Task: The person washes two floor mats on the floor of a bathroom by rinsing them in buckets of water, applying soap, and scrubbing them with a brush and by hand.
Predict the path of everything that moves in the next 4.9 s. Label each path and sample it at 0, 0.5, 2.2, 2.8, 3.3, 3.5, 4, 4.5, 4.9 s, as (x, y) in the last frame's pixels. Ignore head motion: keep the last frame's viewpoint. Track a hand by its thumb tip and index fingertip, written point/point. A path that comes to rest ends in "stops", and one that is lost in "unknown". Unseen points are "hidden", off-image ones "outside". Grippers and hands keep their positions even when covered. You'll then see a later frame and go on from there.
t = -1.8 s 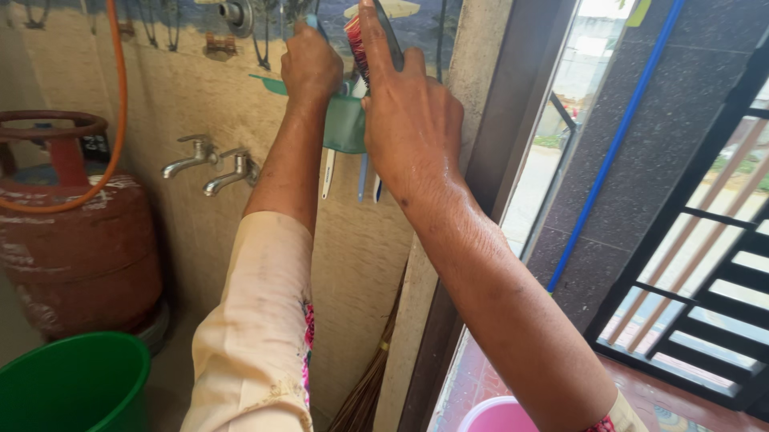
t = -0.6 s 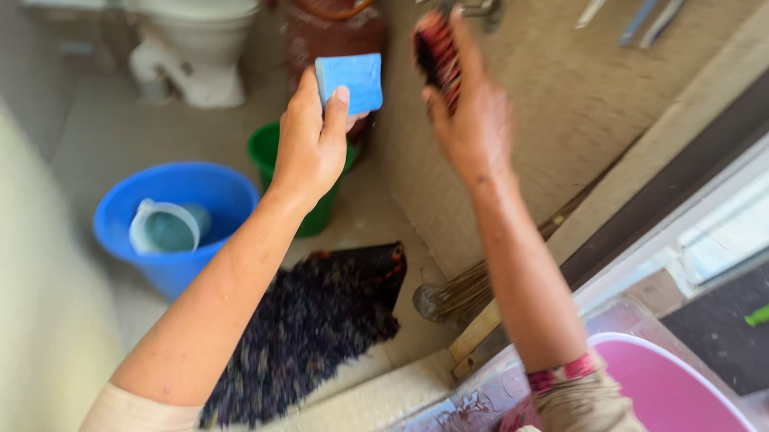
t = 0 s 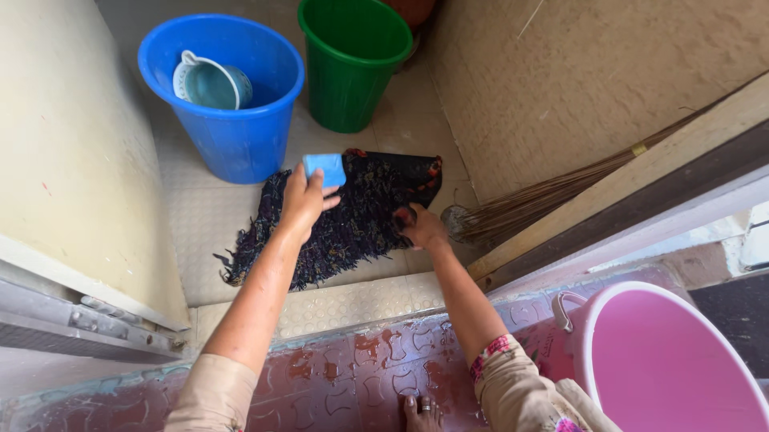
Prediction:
blue soap bar: (324, 170) (363, 206) (378, 186) (370, 183) (291, 228) (365, 206) (328, 240) (306, 241) (379, 181)
red and black scrub brush: (406, 223) (441, 256) stops
left hand: (320, 170)/(320, 159) (360, 216)/(355, 189) (290, 257)/(260, 222) (291, 271)/(262, 224) (292, 272)/(260, 224) (290, 272)/(259, 223) (289, 271)/(257, 221) (293, 270)/(261, 221) (295, 268)/(262, 220)
right hand: (402, 228)/(412, 202) (374, 195)/(369, 195) (362, 187)/(368, 183) (358, 186)/(364, 178) (291, 235)/(289, 226) (355, 210)/(359, 202) (328, 250)/(325, 242) (309, 249)/(306, 237) (368, 179)/(377, 173)

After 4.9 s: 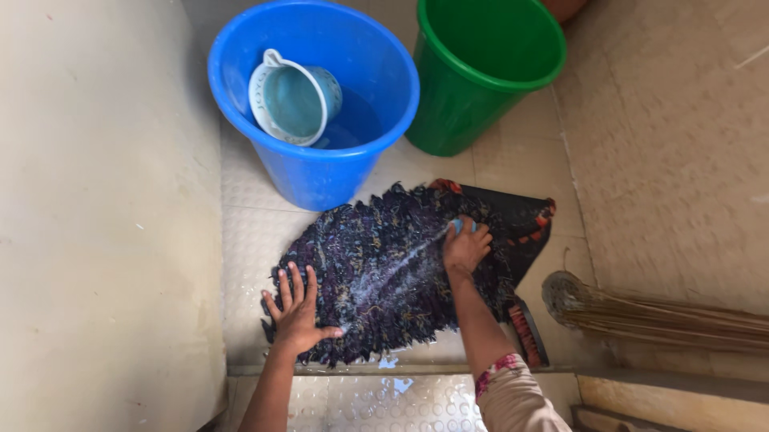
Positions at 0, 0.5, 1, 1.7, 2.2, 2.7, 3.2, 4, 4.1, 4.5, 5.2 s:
blue soap bar: (460, 227) (389, 227) (369, 300) (516, 334) (498, 323) (486, 329) (612, 278) (461, 282) (462, 276) (461, 264) (421, 300)
dark shaggy woven mat: (384, 271) (384, 271) (384, 271) (384, 271) (384, 271) (401, 275) (443, 317) (400, 284) stops
left hand: (342, 337)/(307, 267) (340, 338)/(308, 270) (338, 338)/(309, 269) (338, 333)/(309, 272) (370, 360)/(383, 301) (326, 328)/(329, 321) (311, 285)/(324, 284) (367, 299)/(357, 260) (368, 292)/(357, 252) (369, 292)/(354, 253) (351, 352)/(332, 290)
right hand: (445, 223)/(458, 216) (378, 243)/(379, 229) (371, 309)/(374, 292) (501, 327)/(516, 318) (477, 324)/(506, 312) (488, 308)/(501, 311) (612, 265)/(634, 252) (450, 282)/(462, 263) (450, 274)/(461, 255) (450, 265)/(463, 243) (428, 287)/(436, 272)

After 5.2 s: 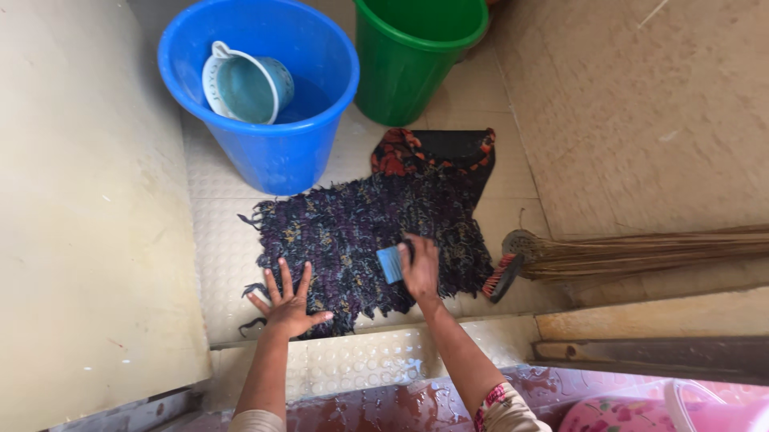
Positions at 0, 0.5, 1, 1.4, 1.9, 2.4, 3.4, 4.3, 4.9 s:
blue soap bar: (392, 263) (418, 227) (390, 219) (308, 217) (432, 235) (400, 276) (432, 254) (335, 284) (455, 269)
dark shaggy woven mat: (367, 250) (367, 250) (367, 250) (367, 250) (367, 250) (364, 256) (325, 268) (326, 272) (331, 269)
left hand: (332, 318)/(308, 265) (330, 326)/(308, 262) (329, 329)/(297, 262) (325, 332)/(292, 263) (325, 334)/(288, 264) (325, 340)/(329, 277) (331, 317)/(293, 259) (337, 329)/(296, 261) (335, 327)/(301, 267)
right hand: (396, 249)/(403, 236) (401, 226)/(415, 218) (379, 223)/(389, 209) (301, 224)/(314, 207) (418, 237)/(432, 226) (391, 285)/(399, 266) (435, 252)/(439, 234) (345, 291)/(336, 269) (439, 268)/(450, 265)

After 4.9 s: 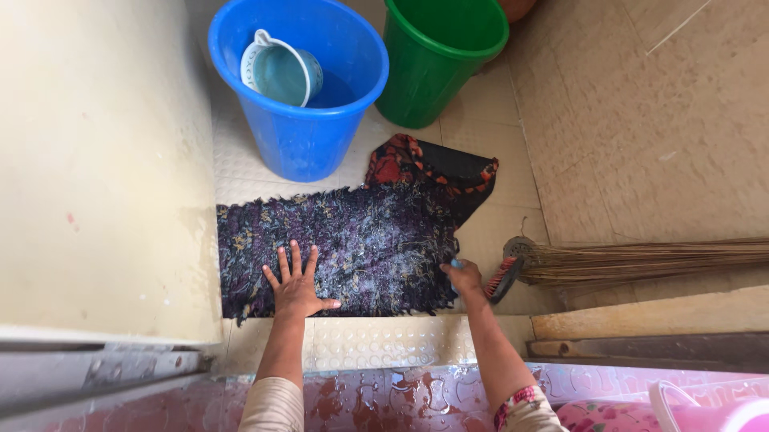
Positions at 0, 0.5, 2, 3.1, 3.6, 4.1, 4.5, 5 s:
blue soap bar: (457, 264) (310, 252) (396, 273) hidden (460, 229) (441, 216) (362, 255) (420, 201)
dark shaggy woven mat: (339, 254) (302, 252) (278, 245) stops
oval black mat with red flowers: (435, 172) (435, 172) (420, 243) (423, 237) (423, 225) stops
left hand: (341, 307)/(313, 248) (297, 271)/(261, 255) (317, 279)/(304, 270) (325, 270)/(315, 257) (372, 283)/(349, 230) stops
right hand: (442, 262)/(453, 260) (307, 258)/(312, 244) (392, 279)/(397, 254) (425, 256)/(442, 219) (451, 229)/(461, 214) (434, 218)/(444, 209) (364, 261)/(369, 241) (414, 204)/(419, 200)

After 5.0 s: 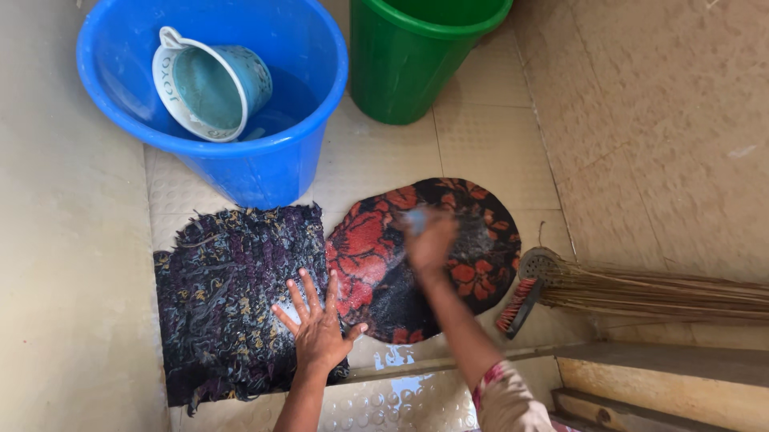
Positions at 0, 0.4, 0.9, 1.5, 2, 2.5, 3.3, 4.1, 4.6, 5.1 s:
blue soap bar: (416, 221) (371, 209) (486, 234) (420, 309) (432, 279) (381, 277) (334, 240) (384, 194) (385, 250) (467, 278)
left hand: (368, 329)/(332, 273) (369, 325)/(333, 271) (365, 325)/(328, 273) (365, 332)/(332, 275) (368, 322)/(335, 275) (364, 300)/(329, 261) (357, 287)/(325, 266) (359, 283)/(327, 268) (355, 290)/(323, 270) (366, 346)/(343, 287)
right hand: (409, 225)/(416, 219) (366, 214)/(372, 196) (476, 228)/(497, 223) (410, 317)/(414, 293) (421, 277)/(436, 263) (381, 280)/(385, 260) (328, 245)/(335, 226) (376, 198)/(389, 186) (383, 259)/(399, 237) (447, 277)/(469, 264)

